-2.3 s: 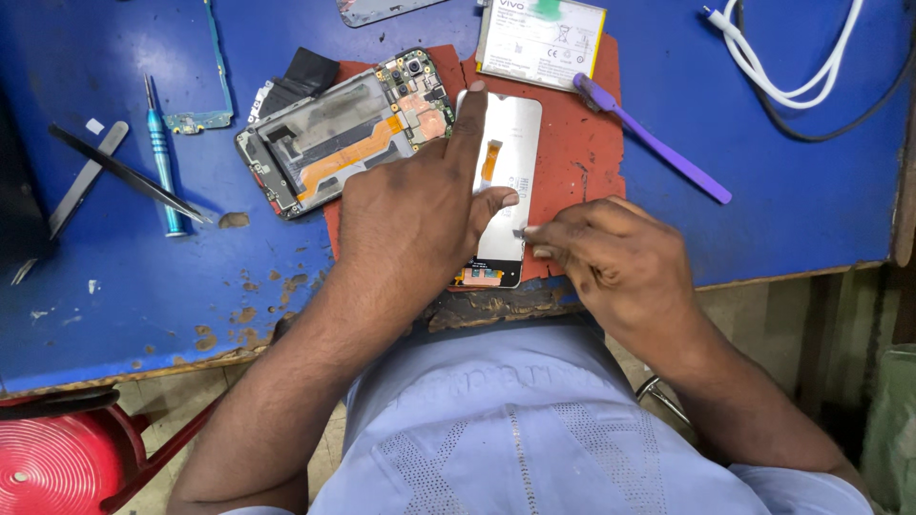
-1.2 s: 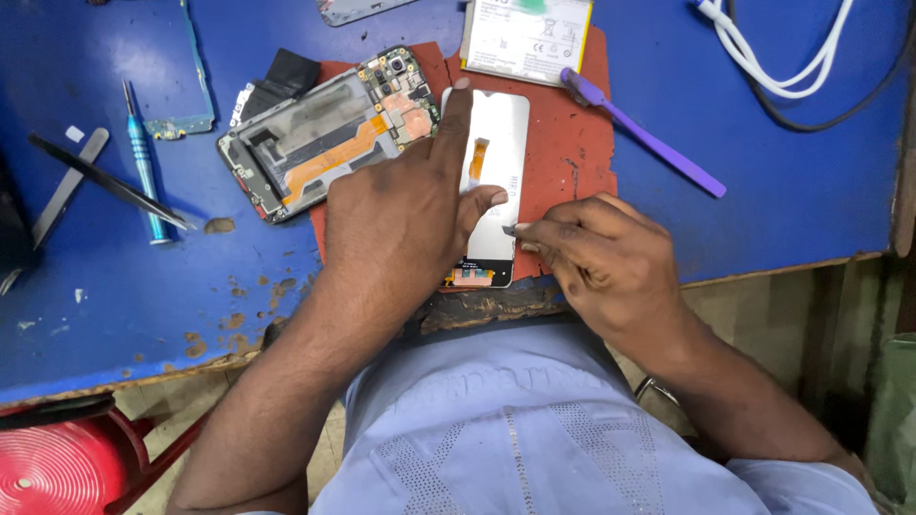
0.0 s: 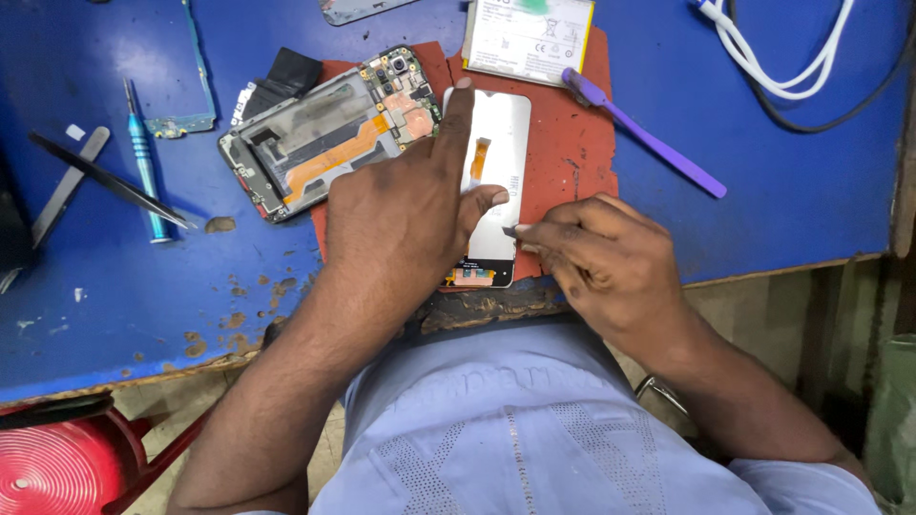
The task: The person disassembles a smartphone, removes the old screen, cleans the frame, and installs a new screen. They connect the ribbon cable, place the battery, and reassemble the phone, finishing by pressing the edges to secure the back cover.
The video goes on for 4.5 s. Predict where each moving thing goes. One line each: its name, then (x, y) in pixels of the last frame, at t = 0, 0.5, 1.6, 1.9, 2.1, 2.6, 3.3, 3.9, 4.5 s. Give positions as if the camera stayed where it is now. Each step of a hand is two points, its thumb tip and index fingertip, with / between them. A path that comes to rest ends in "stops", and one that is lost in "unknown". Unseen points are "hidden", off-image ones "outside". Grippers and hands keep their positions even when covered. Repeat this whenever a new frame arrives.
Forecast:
phone screen panel with orange ribbon cable: (484, 187) (484, 187) (486, 186) (486, 187) (490, 185) (486, 188) (483, 186) (504, 176) (521, 187)
small metal cutter blade: (511, 232) (518, 241) (519, 256) (520, 255) (522, 258) (520, 259) (519, 267) (596, 176) (555, 180)
left hand: (505, 200)/(454, 84) (506, 203)/(457, 83) (503, 201)/(455, 82) (505, 203)/(457, 83) (507, 203)/(459, 82) (505, 202)/(457, 83) (505, 202)/(457, 83) (527, 219)/(475, 82) (542, 202)/(497, 82)
right hand: (545, 257)/(525, 233) (552, 260)/(533, 241) (552, 270)/(532, 249) (556, 273)/(534, 252) (554, 274)/(535, 255) (555, 280)/(533, 259) (548, 286)/(533, 267) (621, 201)/(615, 179) (579, 227)/(567, 189)

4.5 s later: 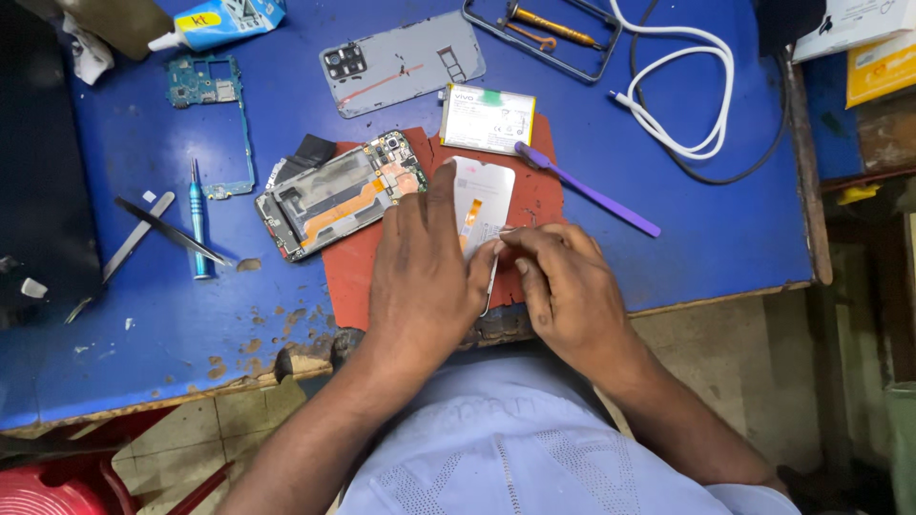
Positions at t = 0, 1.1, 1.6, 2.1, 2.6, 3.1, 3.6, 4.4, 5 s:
phone screen panel with orange ribbon cable: (474, 233) (468, 235) (466, 216) (428, 214) (399, 214) (386, 215) (472, 273) (383, 222) (386, 228)
small metal cutter blade: (505, 233) hidden hidden (550, 235) stops
left hand: (493, 245)/(447, 163) (452, 218)/(411, 147) (451, 220)/(433, 159) (459, 249)/(426, 191) (431, 244)/(388, 190) (406, 243)/(374, 183) (483, 305)/(463, 234) (396, 242)/(374, 192) (418, 264)/(374, 226)
right hand: (526, 265)/(510, 235) (514, 270)/(503, 233) (523, 263)/(521, 210) (499, 274)/(496, 273) (506, 244)/(528, 258) (491, 288)/(486, 278) (522, 221)/(524, 212) (502, 284)/(490, 276) (485, 279)/(487, 274)

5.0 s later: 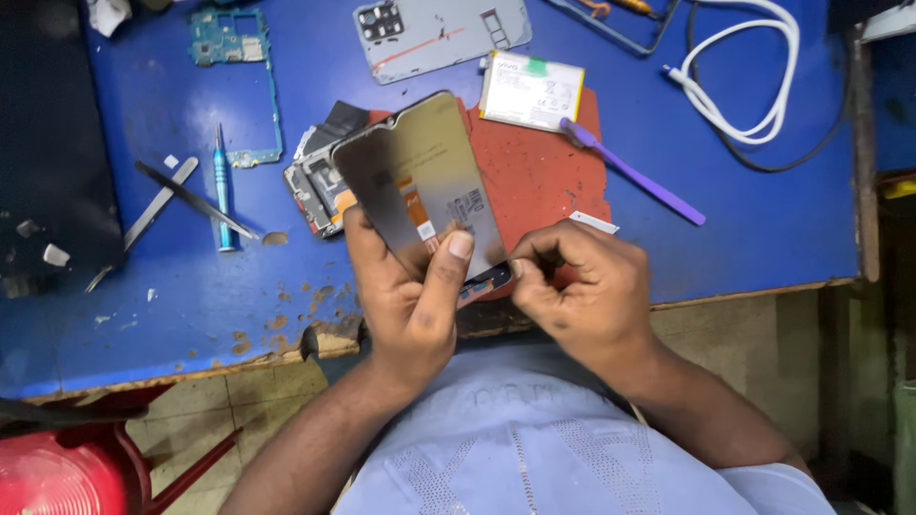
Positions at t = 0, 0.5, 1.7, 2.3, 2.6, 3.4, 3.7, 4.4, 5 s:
phone screen panel with orange ribbon cable: (424, 200) (414, 197) (431, 199) (444, 214) (452, 214) (525, 250) (515, 282) (549, 280) (562, 271)
left hand: (456, 242)/(410, 197) (440, 234)/(398, 186) (454, 231)/(417, 174) (471, 247)/(435, 205) (475, 252)/(441, 209) (519, 276)/(498, 240) (502, 260)/(487, 254) (483, 240)/(480, 222) (447, 213)/(443, 221)
right hand: (521, 262)/(524, 257) (571, 229)/(573, 229) (518, 257)/(512, 250) (520, 255)/(520, 255) (521, 252)/(533, 250) (542, 245)/(538, 204) (532, 285)/(540, 267) (559, 268)/(559, 251) (572, 244)/(566, 221)

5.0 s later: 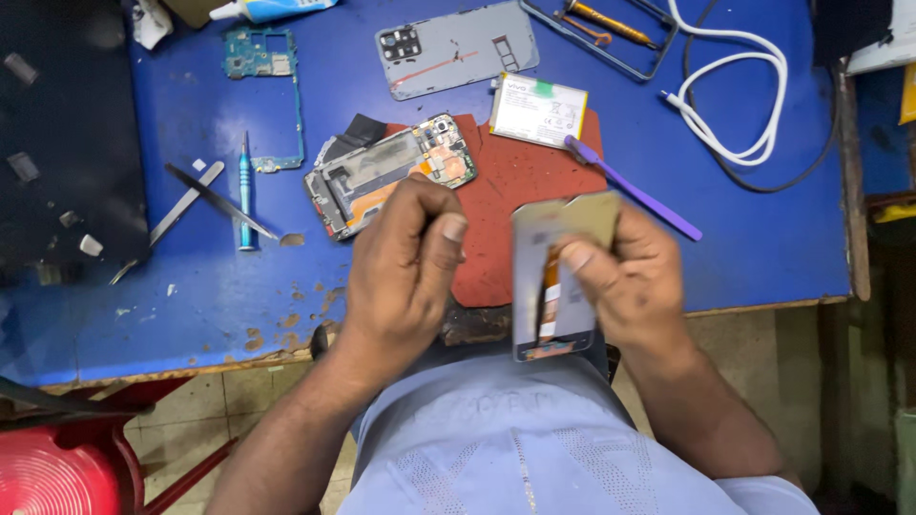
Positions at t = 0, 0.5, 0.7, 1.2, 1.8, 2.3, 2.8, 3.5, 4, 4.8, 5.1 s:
phone screen panel with orange ribbon cable: (561, 278) (570, 260) (561, 255) (545, 255) (575, 214) (586, 216) (588, 219) (570, 242) (552, 255) (537, 267) (523, 296)
left hand: (455, 219)/(451, 227) (428, 225)/(426, 197) (481, 260)/(482, 239) (495, 269)/(496, 268) (503, 319)/(505, 324) (505, 308)/(505, 304) (497, 298)/(494, 294) (493, 287)/(494, 284) (487, 280)/(487, 278) (478, 266)/(476, 266) (475, 265)/(476, 265)
right hand: (570, 252)/(564, 231) (589, 215)/(571, 191) (583, 213)/(565, 191) (528, 255)/(546, 185) (570, 201)/(576, 152) (572, 204)/(596, 154) (570, 213)/(608, 165) (547, 236)/(582, 181) (531, 258)/(564, 198) (519, 279)/(545, 227) (517, 309)/(517, 248)

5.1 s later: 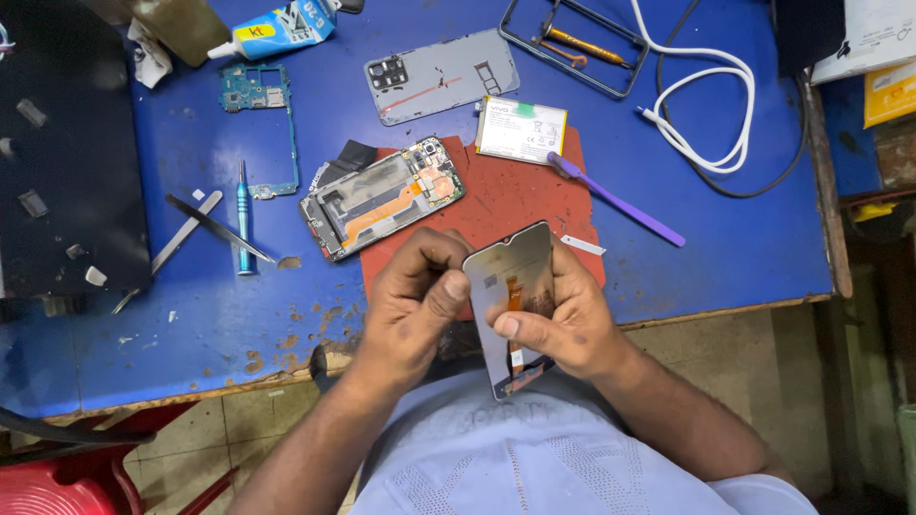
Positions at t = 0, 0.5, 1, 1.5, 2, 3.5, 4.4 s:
phone screen panel with orange ribbon cable: (514, 308) (512, 314) (539, 294) (543, 291) (532, 298) (520, 309) (517, 313)
left hand: (463, 279)/(465, 279) (460, 284)/(460, 275) (492, 322)/(485, 286) (498, 308)/(491, 288) (482, 298)/(482, 281) (468, 303)/(479, 278) (469, 291)/(473, 296)
right hand: (509, 320)/(506, 261) (506, 327)/(502, 273) (530, 312)/(538, 248) (530, 306)/(547, 243) (517, 314)/(534, 259) (507, 327)/(515, 271) (505, 329)/(511, 272)

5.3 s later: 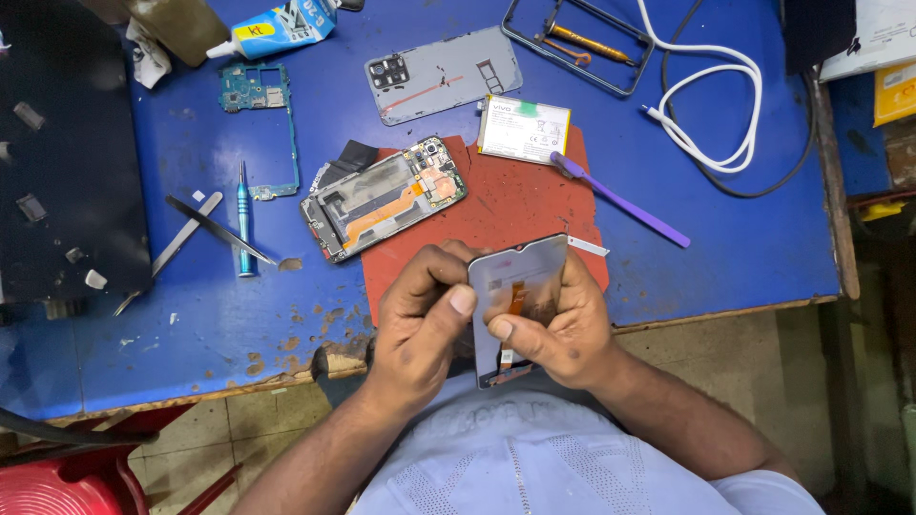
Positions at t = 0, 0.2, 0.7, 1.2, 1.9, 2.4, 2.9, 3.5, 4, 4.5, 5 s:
phone screen panel with orange ribbon cable: (515, 309) (519, 305) (519, 305) (513, 307) (514, 309) (513, 308) (513, 310) (513, 308) (522, 297) (513, 292) (508, 289)
left hand: (466, 295)/(469, 301) (472, 302)/(476, 300) (472, 295)/(475, 299) (468, 258)/(466, 290) (466, 274)/(471, 294) (469, 267)/(470, 298) (466, 271)/(469, 294) (467, 272)/(467, 296) (462, 277)/(481, 265) (452, 254)/(459, 250) (444, 260)/(439, 259)
right hand: (506, 324)/(514, 266) (510, 321)/(518, 262) (508, 319)/(517, 262) (501, 316)/(505, 264) (501, 321)/(505, 268) (501, 321)/(508, 268) (501, 324)/(507, 268) (502, 321)/(506, 267) (518, 297)/(511, 252) (501, 292)/(499, 239) (489, 297)/(496, 245)

